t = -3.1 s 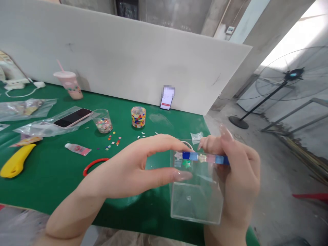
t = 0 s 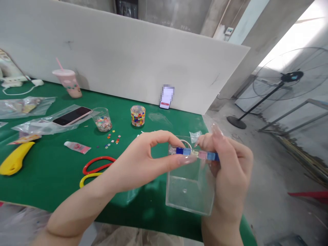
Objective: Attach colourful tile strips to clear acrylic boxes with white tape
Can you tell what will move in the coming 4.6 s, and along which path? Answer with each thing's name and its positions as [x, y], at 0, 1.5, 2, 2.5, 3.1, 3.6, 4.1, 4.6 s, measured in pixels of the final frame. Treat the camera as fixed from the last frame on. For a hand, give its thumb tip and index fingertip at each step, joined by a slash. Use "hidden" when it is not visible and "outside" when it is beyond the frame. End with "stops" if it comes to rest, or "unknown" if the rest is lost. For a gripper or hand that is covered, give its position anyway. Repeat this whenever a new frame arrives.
clear acrylic box with colourful tiles: hidden [152, 150] [152, 150] [160, 149] stops
left hand: [193, 156]/[186, 157] [120, 143]/[118, 139] [122, 143]/[119, 138] unknown
right hand: [212, 129]/[214, 165] [154, 148]/[157, 138] [155, 152]/[157, 142] [189, 138]/[194, 132] [182, 137]/[184, 133] [146, 158]/[151, 172] unknown

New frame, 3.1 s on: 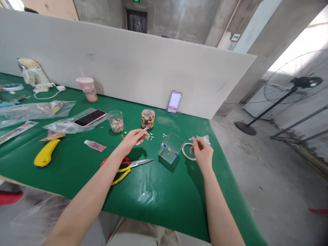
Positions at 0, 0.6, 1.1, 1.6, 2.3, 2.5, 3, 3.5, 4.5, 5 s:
white tape roll: [190, 151] [190, 151] [190, 151] [190, 151] [190, 151] [192, 150] [195, 149] [201, 140] [215, 143] hidden
right hand: [190, 138]/[192, 135] [161, 154]/[164, 168] unknown

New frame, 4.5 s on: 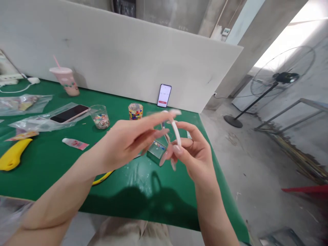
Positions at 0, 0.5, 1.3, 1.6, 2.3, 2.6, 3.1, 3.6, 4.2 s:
left hand: [158, 133]/[174, 115] [171, 124]/[182, 119] [171, 143]/[207, 106] unknown
right hand: [169, 144]/[175, 129] [163, 152]/[155, 156] [174, 148]/[170, 158] [181, 154]/[185, 168] [185, 156]/[182, 170] [182, 159]/[185, 172] [187, 160]/[193, 180] [187, 157]/[193, 175] [190, 147]/[171, 140]

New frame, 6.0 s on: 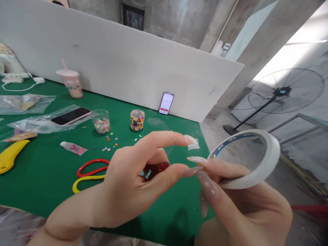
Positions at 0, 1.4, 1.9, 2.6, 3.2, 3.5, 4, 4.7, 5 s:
white tape roll: [242, 160] [218, 151] [222, 147] [214, 151] [221, 164] [225, 171] [222, 173] [224, 188] [224, 189]
left hand: [188, 162]/[188, 147] [184, 160]/[192, 140] [187, 160]/[197, 141] [180, 163]/[205, 158] [176, 167]/[200, 160] [180, 162]/[203, 161] [178, 165]/[203, 165] [181, 168]/[209, 178] [184, 170]/[208, 181]
right hand: [192, 175]/[201, 170] [194, 156]/[196, 167] [201, 150]/[192, 162] [177, 168]/[169, 181] [178, 163]/[162, 163] [177, 160]/[164, 163] [176, 160]/[170, 174] [177, 158]/[170, 172] [177, 159]/[170, 175]

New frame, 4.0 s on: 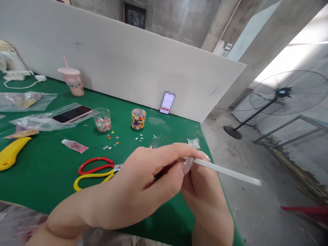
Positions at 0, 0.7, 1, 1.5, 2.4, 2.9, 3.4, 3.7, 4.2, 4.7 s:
white tape roll: [225, 172] [228, 186] [227, 187] [232, 189] [231, 192] [237, 194] [235, 188] [237, 189] [236, 189] [234, 179]
left hand: [182, 163]/[206, 163] [184, 166]/[213, 176] [187, 167]/[211, 179] [193, 164]/[218, 180] [197, 164]/[219, 179] [200, 165]/[223, 178] [200, 162]/[223, 176] [200, 159]/[226, 173] [198, 161]/[224, 176] [194, 161]/[217, 161]
right hand: [178, 158]/[173, 172] [179, 156]/[172, 170] [180, 158]/[172, 173] [181, 160]/[178, 172] [182, 160]/[175, 170] [185, 162]/[179, 172] [184, 158]/[186, 175] [185, 162]/[181, 173] [184, 156]/[183, 176] [183, 159]/[179, 171]

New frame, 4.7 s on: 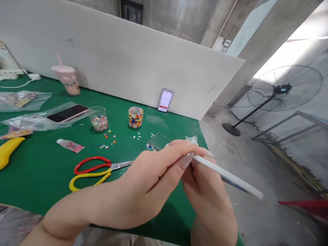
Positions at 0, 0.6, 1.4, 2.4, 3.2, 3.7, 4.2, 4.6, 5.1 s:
white tape roll: [228, 177] [226, 172] [228, 173] [260, 173] [270, 170] [269, 173] [260, 178] [207, 156] [183, 169]
left hand: [187, 159]/[211, 158] [180, 162]/[202, 152] [178, 158]/[194, 151] [175, 118]/[179, 144] [186, 133]/[185, 146] [184, 122]/[178, 155] [186, 131]/[176, 149] [168, 111]/[161, 138] [174, 125]/[163, 159]
right hand: [177, 157]/[173, 169] [182, 160]/[182, 174] unknown

